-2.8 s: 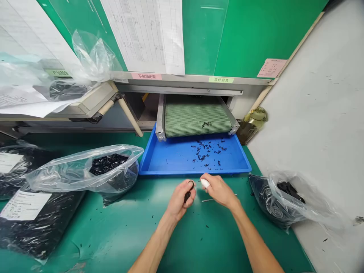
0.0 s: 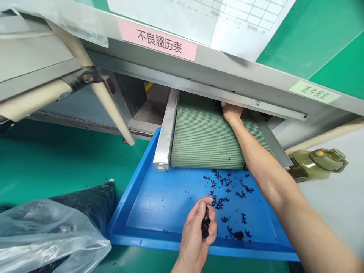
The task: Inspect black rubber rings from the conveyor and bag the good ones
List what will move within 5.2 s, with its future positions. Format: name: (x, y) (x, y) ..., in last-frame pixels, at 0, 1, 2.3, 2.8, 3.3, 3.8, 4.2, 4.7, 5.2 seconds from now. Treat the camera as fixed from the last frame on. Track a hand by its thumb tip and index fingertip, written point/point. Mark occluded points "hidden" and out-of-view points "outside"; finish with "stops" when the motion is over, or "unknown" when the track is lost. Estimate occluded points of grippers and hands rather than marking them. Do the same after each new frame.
stack of black rubber rings: (205, 224) (222, 235) (228, 244) (210, 224) (210, 222) (208, 223) (217, 232) (211, 223) (210, 223)
left hand: (205, 201)/(210, 200) (221, 213)/(228, 222) (227, 227)/(230, 240) (212, 206)/(214, 202) (213, 203)/(214, 201) (207, 202)/(211, 200) (216, 208)/(222, 207) (214, 206)/(214, 201) (209, 203)/(214, 203)

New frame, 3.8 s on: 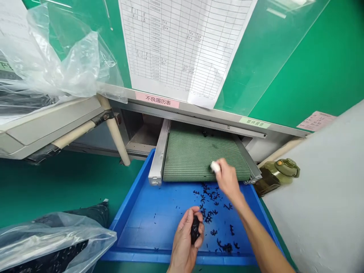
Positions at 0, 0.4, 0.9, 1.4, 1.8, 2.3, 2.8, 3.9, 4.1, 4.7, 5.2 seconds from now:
stack of black rubber rings: (195, 229) (202, 236) (197, 229) (196, 228) (197, 229) outside outside hidden hidden hidden hidden
handful of small black rubber rings: hidden hidden hidden hidden hidden (211, 143) (211, 143) (211, 143) (211, 143) (211, 143) (223, 182)
left hand: (193, 209)/(198, 209) (201, 213)/(207, 215) (199, 212)/(200, 210) (195, 210)/(200, 212) (197, 212)/(201, 212) outside outside outside outside (215, 191)/(217, 187) (219, 153)/(219, 152)
right hand: (216, 167)/(214, 167) (209, 219)/(209, 220) (222, 167)/(214, 166) (210, 137)/(207, 133) (225, 179)/(224, 174) outside outside outside outside outside outside

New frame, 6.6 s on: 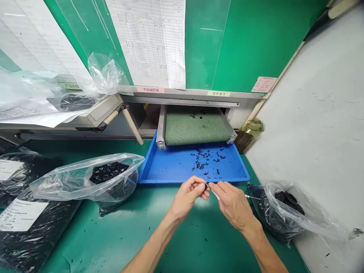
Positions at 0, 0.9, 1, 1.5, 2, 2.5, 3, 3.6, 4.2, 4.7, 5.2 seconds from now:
thin metal pick with white grip: (233, 193) (218, 169) (217, 166) (210, 156) (219, 178) (223, 179) (220, 193) (217, 179) (213, 166) (213, 197) (211, 204)
handful of small black rubber rings: (206, 186) (185, 173) (185, 172) (181, 158) (188, 173) (192, 178) (187, 179) (183, 181) (184, 169) (192, 194) (195, 200)
left hand: (206, 184)/(206, 185) (185, 170)/(185, 170) (185, 170)/(185, 170) (179, 151)/(185, 155) (187, 167)/(191, 175) (192, 170)/(196, 180) (194, 170)/(193, 180) (184, 174)/(187, 174) (182, 161)/(188, 166) (190, 193)/(195, 198) (193, 199)/(198, 203)
right hand: (222, 192)/(209, 187) (208, 128)/(206, 127) (204, 120)/(204, 119) (190, 149)/(183, 149) (201, 175)/(195, 176) (206, 179)/(196, 178) (200, 180)/(195, 179) (211, 120)/(209, 118) (195, 160)/(186, 160) (207, 197)/(196, 187) (200, 205)/(193, 200)

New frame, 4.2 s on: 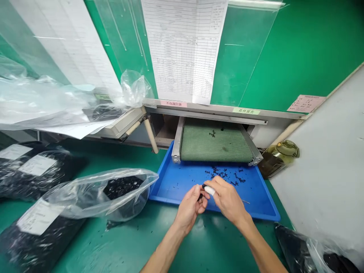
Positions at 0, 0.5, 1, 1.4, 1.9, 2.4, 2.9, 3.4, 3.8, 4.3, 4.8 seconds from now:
thin metal pick with white grip: (237, 199) (238, 248) (235, 259) (233, 268) (230, 262) (250, 253) (248, 254) hidden hidden hidden (239, 239)
handful of small black rubber rings: (201, 196) (212, 241) (215, 252) (212, 259) (208, 246) (209, 247) (204, 228) (201, 215) (199, 207) (201, 191) (204, 223)
left hand: (200, 187)/(206, 192) (211, 241)/(215, 246) (213, 250)/(218, 252) (210, 252)/(210, 261) (207, 244)/(210, 252) (208, 243)/(206, 252) (208, 238)/(205, 246) (201, 208)/(202, 212) (200, 199)/(202, 205) (200, 184)/(206, 189) (204, 217)/(207, 221)
right hand: (214, 187)/(203, 184) (232, 248)/(217, 228) (222, 260)/(212, 248) (226, 266)/(210, 244) (228, 259)/(214, 235) (228, 249)/(215, 250) (226, 248)/(213, 246) (217, 207)/(208, 203) (228, 136)/(225, 133) (213, 188)/(204, 188) (226, 236)/(214, 230)

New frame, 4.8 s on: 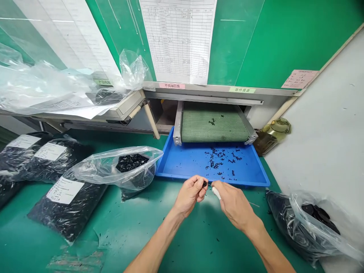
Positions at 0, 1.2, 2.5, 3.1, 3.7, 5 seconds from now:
thin metal pick with white grip: (233, 195) (236, 207) (213, 222) stops
handful of small black rubber rings: (204, 184) (209, 181) (203, 165) (194, 168) (199, 160) hidden
left hand: (204, 178)/(207, 183) (208, 178)/(210, 182) (204, 161)/(205, 161) (196, 165)/(196, 164) (202, 157)/(201, 156) (114, 176)/(113, 172)
right hand: (222, 193)/(212, 189) (217, 189)/(209, 187) (227, 157)/(220, 152) (213, 127)/(208, 127) (231, 163)/(226, 160) (189, 208)/(189, 196)

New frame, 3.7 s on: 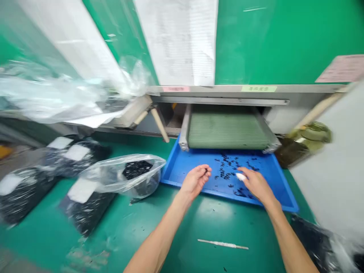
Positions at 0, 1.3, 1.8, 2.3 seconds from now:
open clear bag of small black rings: (132, 176) (132, 177) (97, 191) (100, 194)
left hand: (207, 168)/(207, 167) (119, 182)/(118, 177) (73, 200)/(79, 193) unknown
right hand: (244, 176)/(238, 172) (191, 225)/(193, 209) (206, 218)/(209, 206) (226, 190)/(223, 191)

